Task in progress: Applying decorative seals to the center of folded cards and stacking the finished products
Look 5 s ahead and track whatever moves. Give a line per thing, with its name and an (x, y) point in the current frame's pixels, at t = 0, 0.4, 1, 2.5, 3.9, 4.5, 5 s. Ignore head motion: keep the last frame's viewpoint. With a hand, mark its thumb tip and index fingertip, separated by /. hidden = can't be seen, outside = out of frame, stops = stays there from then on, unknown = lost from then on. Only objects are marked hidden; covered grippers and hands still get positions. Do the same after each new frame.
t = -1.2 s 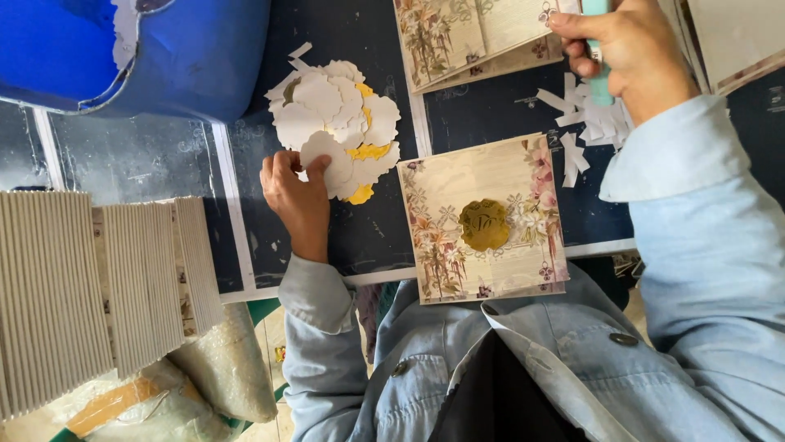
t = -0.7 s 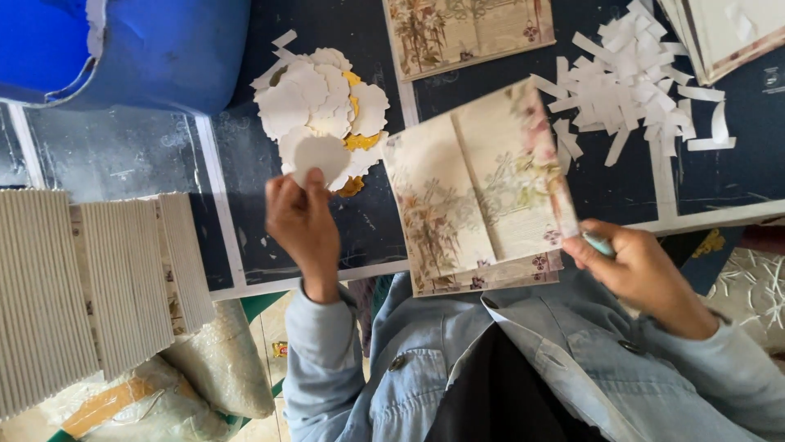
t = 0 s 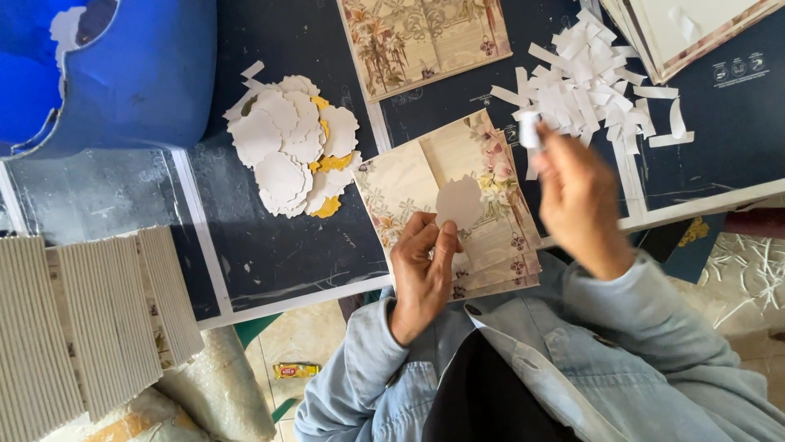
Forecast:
mint green utility knife: (505, 240) (471, 237) (484, 180) outside (449, 204) (464, 221) (476, 235)
floral folded card: (423, 41) (423, 41) (423, 41) (423, 29) (445, 213) stops
gold seal with white back: hidden hidden hidden hidden (437, 201) (455, 198) (444, 199)
left hand: (447, 224)/(458, 256) (458, 218)/(456, 244) (431, 206)/(415, 215) (352, 133)/(328, 111) (441, 219)/(438, 211) (455, 215)/(452, 199) (458, 219)/(435, 182)
right hand: (538, 159)/(531, 133) (460, 226)/(462, 199) (464, 194)/(461, 182) (481, 17)/outside (456, 221)/(437, 174) (530, 157)/(519, 119) (452, 229)/(454, 209)

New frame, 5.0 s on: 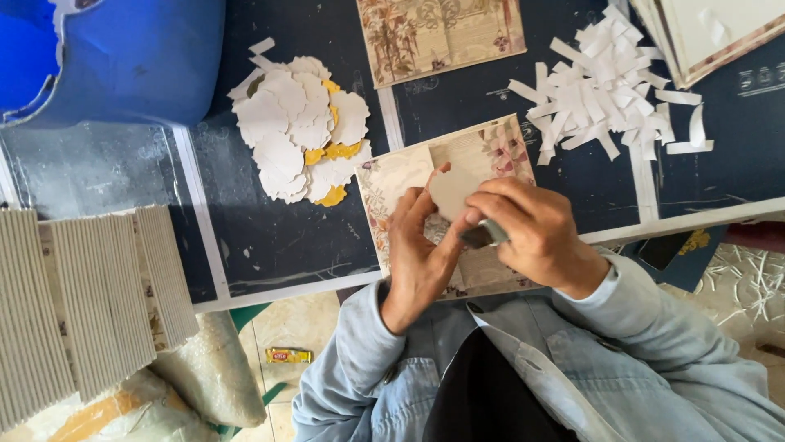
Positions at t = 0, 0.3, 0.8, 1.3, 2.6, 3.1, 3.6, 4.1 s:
mint green utility knife: (486, 232) (493, 201) (476, 192) (530, 45) (459, 215) (475, 212) (492, 210) (519, 186)
gold seal with white back: (456, 193) (454, 210) (449, 218) (448, 219) hidden hidden hidden hidden
gold seal with white back: hidden hidden hidden hidden (413, 182) (453, 182) (469, 185) (469, 203)
left hand: (469, 214)/(447, 174) (435, 216)/(423, 230) (437, 221)/(418, 246) (417, 179)/(397, 161) (406, 210)/(421, 187) (441, 210)/(466, 212) (476, 212)/(465, 172) (449, 211)/(435, 225)
right hand: (461, 224)/(466, 204) (468, 205)/(477, 202) (462, 204)/(475, 189) (507, 65)/(535, 53) (463, 233)/(462, 182) (492, 178)/(473, 128) (464, 226)/(478, 198) (476, 196)/(480, 173)

